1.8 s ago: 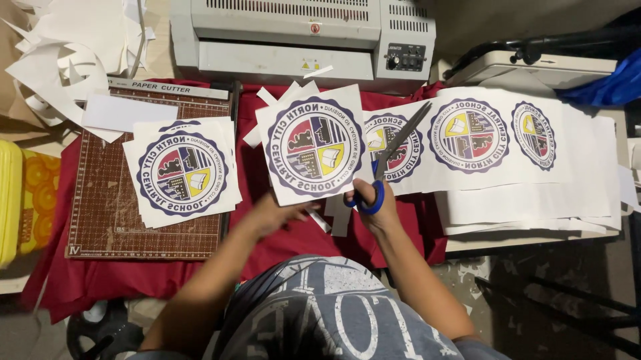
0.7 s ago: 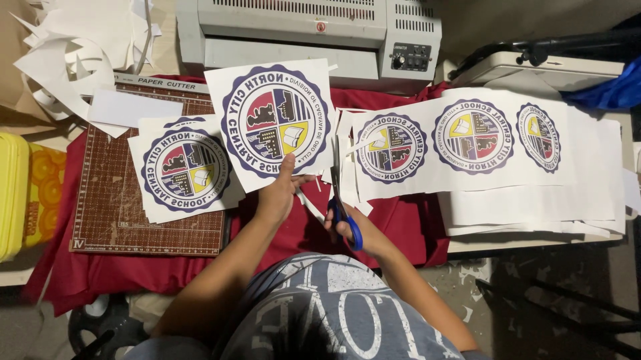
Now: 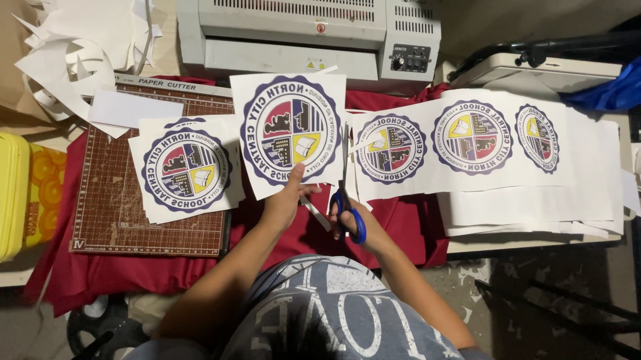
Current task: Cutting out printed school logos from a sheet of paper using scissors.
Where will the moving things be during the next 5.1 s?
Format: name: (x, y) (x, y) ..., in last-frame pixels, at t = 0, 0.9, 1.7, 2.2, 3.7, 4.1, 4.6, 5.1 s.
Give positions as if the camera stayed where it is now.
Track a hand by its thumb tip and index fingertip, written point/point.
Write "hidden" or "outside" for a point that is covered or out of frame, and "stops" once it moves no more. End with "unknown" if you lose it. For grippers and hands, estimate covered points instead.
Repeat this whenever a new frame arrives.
blue-handled scissors: (343, 190) (355, 186) (353, 178) (351, 178) (422, 228) (433, 224) (426, 224) (420, 239)
cut-out school logo square: (290, 133) (305, 139) (307, 155) (195, 163) (187, 165) stops
paper strip of printed logos: (469, 139) (469, 139) (469, 139) (469, 139) (469, 139) (469, 139) (469, 139) (465, 121)
left hand: (299, 166)/(305, 158) (310, 173)/(316, 166) (303, 186)/(308, 179) (168, 175)/(167, 172) (367, 181)/(372, 179) (354, 264)/(370, 250) (346, 169)/(343, 164) (341, 138)/(335, 139)
right hand: (345, 214)/(334, 214) (348, 202)/(340, 203) (348, 187)/(336, 194) (353, 185)/(341, 198) (412, 238)/(411, 244) (419, 244)/(430, 237) (416, 242)/(425, 238) (415, 255)/(411, 257)

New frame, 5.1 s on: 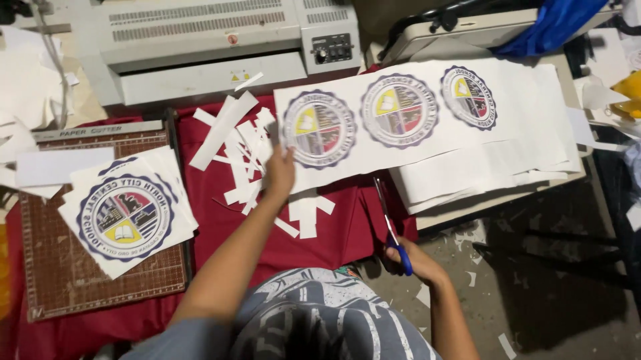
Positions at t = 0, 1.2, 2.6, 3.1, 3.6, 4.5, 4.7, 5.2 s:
blue-handled scissors: (391, 233) (315, 212) (317, 187) (314, 177) (343, 163) (303, 205) (304, 209) (310, 203)
cut-out school logo square: hidden hidden (262, 173) (238, 158) (274, 174) (220, 140) (218, 144) (242, 157)
paper strip of printed logos: (397, 113) (316, 145) (348, 151) stops
left hand: (292, 149)/(287, 151) (223, 174)/(228, 175) (229, 190)/(234, 189) (222, 190)/(224, 191) (188, 185)/(209, 173) (179, 171)/(185, 182) (175, 173)/(184, 178) (199, 178)/(202, 194)
right hand: (387, 251)/(386, 252) (322, 223)/(313, 236) (316, 194)/(312, 206) (308, 196)/(303, 194) (322, 186)/(326, 177) (313, 227)/(307, 231) (305, 232)/(311, 236) (310, 220)/(309, 225)

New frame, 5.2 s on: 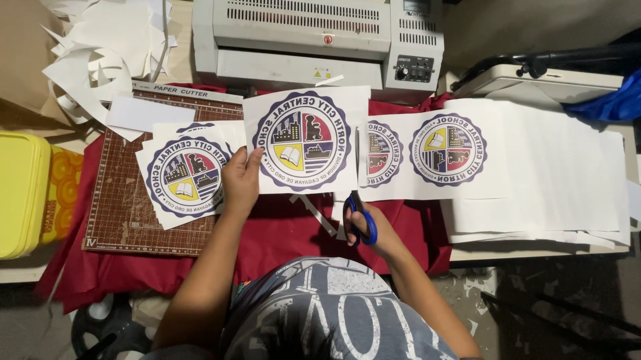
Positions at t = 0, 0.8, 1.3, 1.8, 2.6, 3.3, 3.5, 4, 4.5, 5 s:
blue-handled scissors: (356, 198) (368, 192) (367, 187) (372, 174) (379, 170) (345, 201) (346, 203) (349, 199) (349, 201) (356, 205)
cut-out school logo square: (303, 141) (314, 162) (317, 166) (302, 132) (322, 171) (281, 130) (282, 130) (296, 140) (296, 140) (305, 150)
left hand: (261, 150)/(259, 166) (272, 163)/(266, 177) (274, 164)/(269, 177) (291, 175)/(293, 170) (287, 173)/(293, 175) (251, 147)/(254, 148) (250, 146)/(253, 149) (263, 151)/(266, 154) (263, 152)/(267, 153) (269, 157)/(276, 163)
right hand: (354, 213)/(348, 219) (368, 199)/(345, 202) (368, 195)/(345, 201) (363, 188)/(351, 186) (355, 188)/(356, 176) (352, 229)/(338, 227) (345, 227)/(344, 230) (357, 221)/(342, 225) (347, 222)/(343, 226) (349, 216)/(346, 221)

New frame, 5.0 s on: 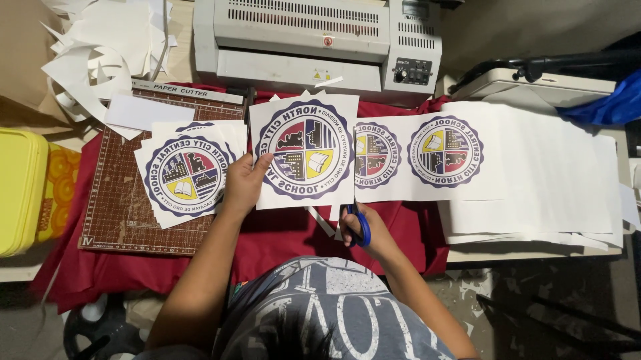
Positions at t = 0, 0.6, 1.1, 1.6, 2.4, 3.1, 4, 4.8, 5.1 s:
blue-handled scissors: (355, 205) (357, 195) (348, 183) (323, 156) (287, 157) (275, 146) (269, 105) (266, 106) (266, 138)
cut-out school logo square: (304, 150) (309, 164) (290, 173) (271, 199) (209, 176) (226, 172) (210, 138) (200, 148) (201, 165)
stack of logo cut-outs: (190, 173) (190, 173) (190, 173) (190, 173) (190, 173) (216, 172) (197, 139) (189, 146) (194, 161)
left hand: (270, 156)/(275, 162) (274, 165)/(280, 169) (255, 165)/(264, 175) (235, 188)/(233, 190) (156, 176)/(127, 171) (180, 163)/(176, 159) (176, 158)/(180, 159) (169, 153)/(161, 144) (173, 162)/(163, 149)
right hand: (348, 216)/(345, 220) (354, 204)/(338, 207) (355, 192)/(341, 200) (311, 181)/(316, 172) (271, 174)/(275, 173) (262, 163)/(262, 157) (254, 127)/(261, 118) (249, 131)/(258, 127) (252, 156)/(259, 154)

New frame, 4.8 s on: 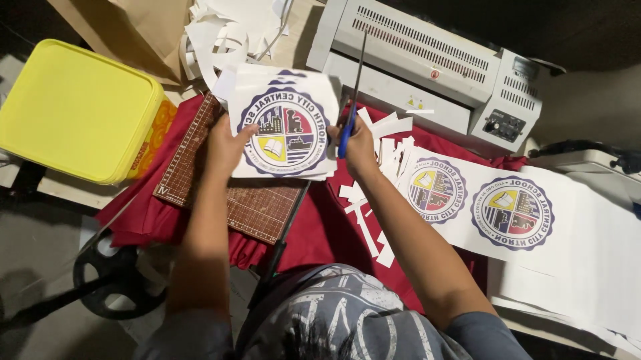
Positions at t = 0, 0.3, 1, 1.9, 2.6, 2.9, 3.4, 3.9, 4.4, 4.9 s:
blue-handled scissors: (353, 110) (341, 139) (418, 221) (447, 305) (438, 296) (416, 274) (406, 272) (410, 251) (413, 240) (415, 238)
cut-out school logo square: (284, 131) (278, 146) (277, 147) (289, 150) stops
paper strip of printed logos: (473, 203) (473, 203) (473, 203) (473, 203) (479, 191) (457, 184) (454, 178) (473, 180) (509, 191) (587, 233)
stack of logo cut-outs: (283, 126) (279, 141) (278, 145) (287, 148) stops
left hand: (255, 127)/(250, 117) (253, 136)/(248, 122) (249, 121)/(236, 109) (391, 199)/(387, 173) (394, 176)/(391, 172) (361, 169)/(362, 165) (347, 165)/(348, 161) (350, 170)/(351, 166) (356, 173)/(357, 167) (356, 174)/(358, 169)
right hand: (329, 128)/(338, 127) (323, 152)/(329, 151) (400, 231)/(406, 230) (444, 308)/(429, 313) (439, 305)/(421, 307) (420, 288)/(402, 289) (417, 280)/(394, 291) (419, 259)/(397, 270) (418, 248)/(396, 259) (420, 242)/(397, 253)

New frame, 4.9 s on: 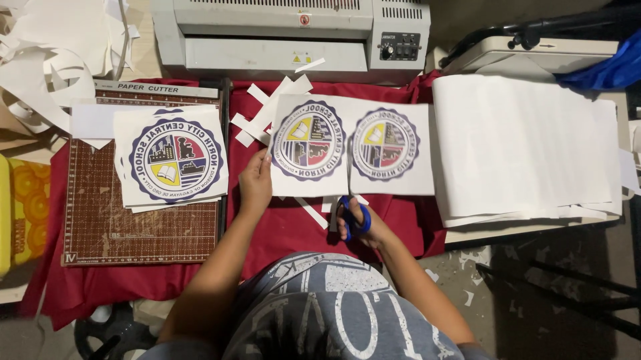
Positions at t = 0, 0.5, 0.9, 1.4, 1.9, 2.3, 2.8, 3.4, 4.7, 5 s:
blue-handled scissors: (350, 196) (355, 193) (356, 192) (362, 167) (385, 153) (380, 153) (381, 132) (374, 185) (346, 194) (347, 192)
cut-out school logo square: (309, 144) (311, 150) (311, 153) (305, 155) (312, 149) (302, 135) (319, 190) (273, 120) (283, 126) (288, 130)
left hand: (268, 157)/(270, 150) (269, 162)/(272, 156) (269, 165)/(273, 158) (260, 163)/(264, 156) (223, 146)/(260, 149) (318, 192)/(321, 177) (324, 142)/(316, 109) (235, 126)/(235, 127) (239, 130)/(244, 133) (243, 132)/(248, 133)
right hand: (354, 198)/(340, 216) (356, 187)/(343, 204) (355, 183)/(346, 202) (352, 177)/(351, 186) (359, 161)/(361, 146) (350, 160)/(354, 146) (361, 160)/(372, 149) (380, 201)/(361, 199) (352, 217)/(339, 219) (345, 213)/(339, 216)

